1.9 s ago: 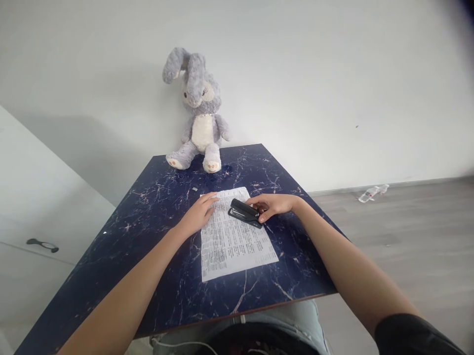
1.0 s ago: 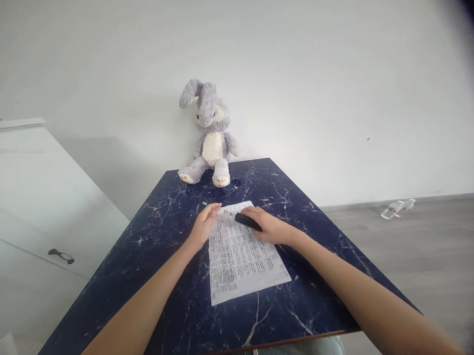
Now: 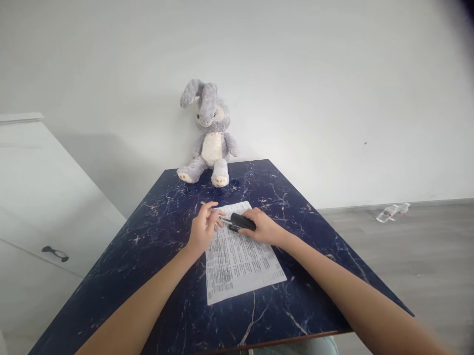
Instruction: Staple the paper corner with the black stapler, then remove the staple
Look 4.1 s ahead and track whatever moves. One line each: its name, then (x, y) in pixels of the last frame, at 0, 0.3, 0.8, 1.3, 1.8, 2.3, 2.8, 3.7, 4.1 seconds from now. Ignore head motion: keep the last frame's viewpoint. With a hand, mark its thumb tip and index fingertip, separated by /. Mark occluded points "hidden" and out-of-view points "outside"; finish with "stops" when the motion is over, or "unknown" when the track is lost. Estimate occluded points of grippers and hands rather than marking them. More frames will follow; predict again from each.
small silver staple strip: (202, 203) (202, 203) (202, 203) (201, 207) (200, 210) (213, 212) (221, 215) hidden hidden
left hand: (217, 213)/(218, 205) (232, 234)/(230, 226) (235, 236)/(233, 228) (199, 211)/(202, 202) (196, 213)/(203, 212) (213, 212)/(216, 212) (219, 214)/(224, 213) (229, 232)/(231, 228) (230, 232)/(232, 228)
right hand: (240, 230)/(241, 222) (240, 237)/(228, 227) (241, 233)/(229, 231) (267, 207)/(267, 203) (262, 204)/(262, 198) (240, 233)/(235, 219) (242, 231)/(235, 219) (244, 233)/(237, 225) (244, 232)/(237, 225)

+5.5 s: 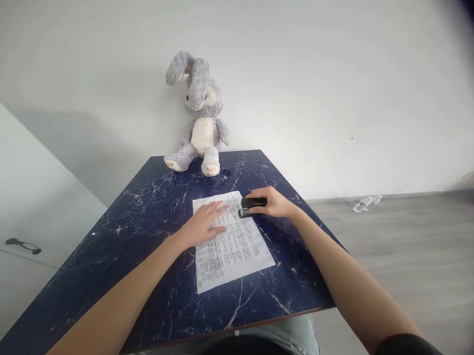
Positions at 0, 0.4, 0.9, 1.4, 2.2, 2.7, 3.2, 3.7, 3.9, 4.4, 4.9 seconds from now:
black stapler: (253, 206) (264, 205) (254, 212) (253, 214) (268, 239) (262, 237) (191, 228) (228, 223) (228, 223) (256, 201) (253, 212)
printed paper sheets: (227, 240) (226, 240) (222, 238) (212, 242) (248, 253) (240, 249) (174, 248) (213, 238) stops
left hand: (225, 227)/(228, 208) (221, 226)/(221, 215) (221, 226)/(226, 211) (228, 236)/(238, 220) (195, 209)/(205, 205) (177, 200)/(183, 195) (129, 197)/(127, 197) (191, 203)/(197, 203) (211, 212)/(213, 200) (211, 212)/(212, 203) (225, 227)/(232, 215)
right hand: (249, 212)/(244, 204) (260, 210)/(254, 203) (252, 220)/(245, 213) (250, 222)/(244, 212) (264, 245)/(262, 236) (228, 210)/(232, 196) (172, 210)/(175, 195) (212, 194)/(211, 185) (217, 202)/(223, 207) (258, 204)/(258, 202) (256, 216)/(256, 214)

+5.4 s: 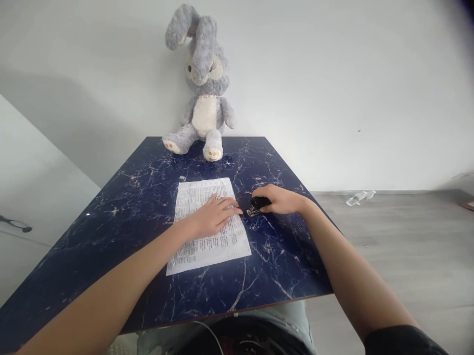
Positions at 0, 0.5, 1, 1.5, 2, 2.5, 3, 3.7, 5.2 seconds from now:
black stapler: (258, 206) (255, 212) (256, 216) (256, 218) (250, 221) (248, 222) (271, 209) (226, 204) (229, 203)
printed paper sheets: (207, 224) (204, 223) (205, 223) (205, 223) (205, 222) (205, 220) (205, 223) (224, 226) (224, 226)
left hand: (230, 218)/(244, 214) (233, 218)/(243, 212) (236, 243)/(249, 217) (239, 243)/(251, 218) (242, 241)/(251, 222) (241, 241)/(246, 229) (241, 242)/(251, 213) (201, 182)/(209, 188) (199, 178)/(208, 177)
right hand: (262, 209)/(259, 207) (257, 220)/(249, 215) (255, 226)/(249, 218) (254, 231)/(246, 223) (233, 209)/(238, 217) (232, 214)/(235, 211) (273, 218)/(271, 212) (229, 212)/(232, 207) (235, 211)/(220, 199)

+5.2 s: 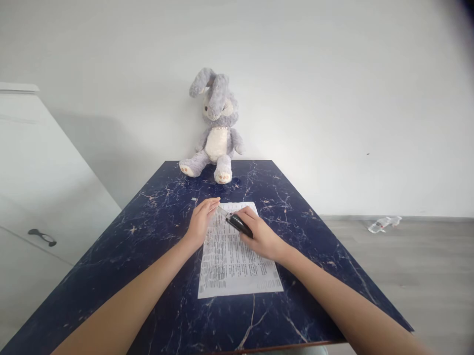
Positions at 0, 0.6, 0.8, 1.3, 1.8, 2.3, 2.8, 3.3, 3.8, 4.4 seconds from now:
black stapler: (239, 225) (241, 217) (245, 220) (239, 220) (247, 232) (247, 232) (244, 226) stops
small silver staple strip: (195, 199) (195, 199) (195, 199) (195, 199) (195, 199) (203, 202) (219, 209) hidden hidden hidden
left hand: (212, 200)/(220, 200) (226, 214)/(231, 208) (221, 206)/(221, 201) (238, 230)/(234, 214) (197, 201)/(200, 194) (203, 202)/(206, 204) (223, 208)/(223, 201) (230, 224)/(235, 223) stops
right hand: (245, 234)/(231, 221) (251, 222)/(234, 213) (249, 228)/(244, 223) (237, 232)/(228, 228) (267, 202)/(265, 197) (262, 201)/(259, 199) (241, 232)/(236, 216) stops

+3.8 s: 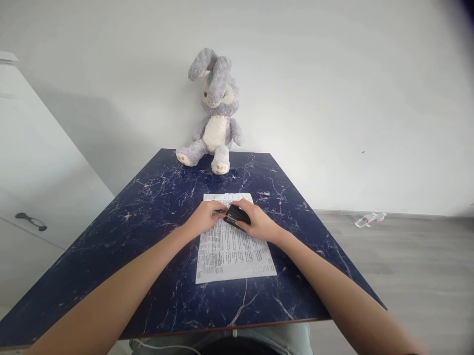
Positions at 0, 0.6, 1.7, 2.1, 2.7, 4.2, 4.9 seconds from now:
black stapler: (237, 217) (238, 216) (238, 216) (237, 217) (241, 215) (277, 238) (213, 226)
printed paper sheets: (232, 237) (232, 237) (232, 237) (232, 237) (232, 237) (232, 237) (206, 236)
left hand: (226, 214)/(231, 214) (225, 215)/(229, 213) (224, 207)/(228, 204) (225, 213)/(230, 213) (223, 212)/(229, 205) (207, 190)/(213, 196) (173, 180)/(179, 188)
right hand: (237, 221)/(230, 206) (237, 222)/(230, 207) (238, 222)/(230, 206) (238, 222)/(230, 207) (240, 218)/(233, 203) (273, 203)/(269, 192) (200, 199)/(202, 187)

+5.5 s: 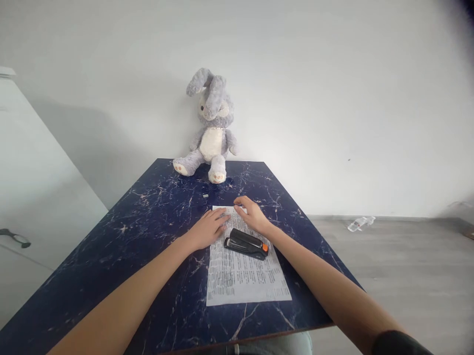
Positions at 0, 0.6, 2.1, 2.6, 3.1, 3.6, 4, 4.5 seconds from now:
black stapler: (247, 245) (276, 213) (266, 221) (260, 231) (257, 233) (254, 236) (253, 236) (261, 219)
printed paper sheets: (242, 253) (240, 254) (233, 256) (232, 261) stops
left hand: (225, 226)/(232, 217) (223, 226)/(228, 215) (229, 230)/(235, 224) (236, 243)/(243, 229) (241, 252)/(246, 231) (241, 253)/(247, 231) (240, 253)/(246, 233) (232, 223)/(230, 226)
right hand: (236, 205)/(232, 204) (269, 214)/(269, 208) (258, 226)/(262, 224) (252, 238)/(252, 235) (248, 241)/(252, 238) (242, 241)/(246, 235) (248, 243)/(247, 236) (253, 213)/(258, 212)

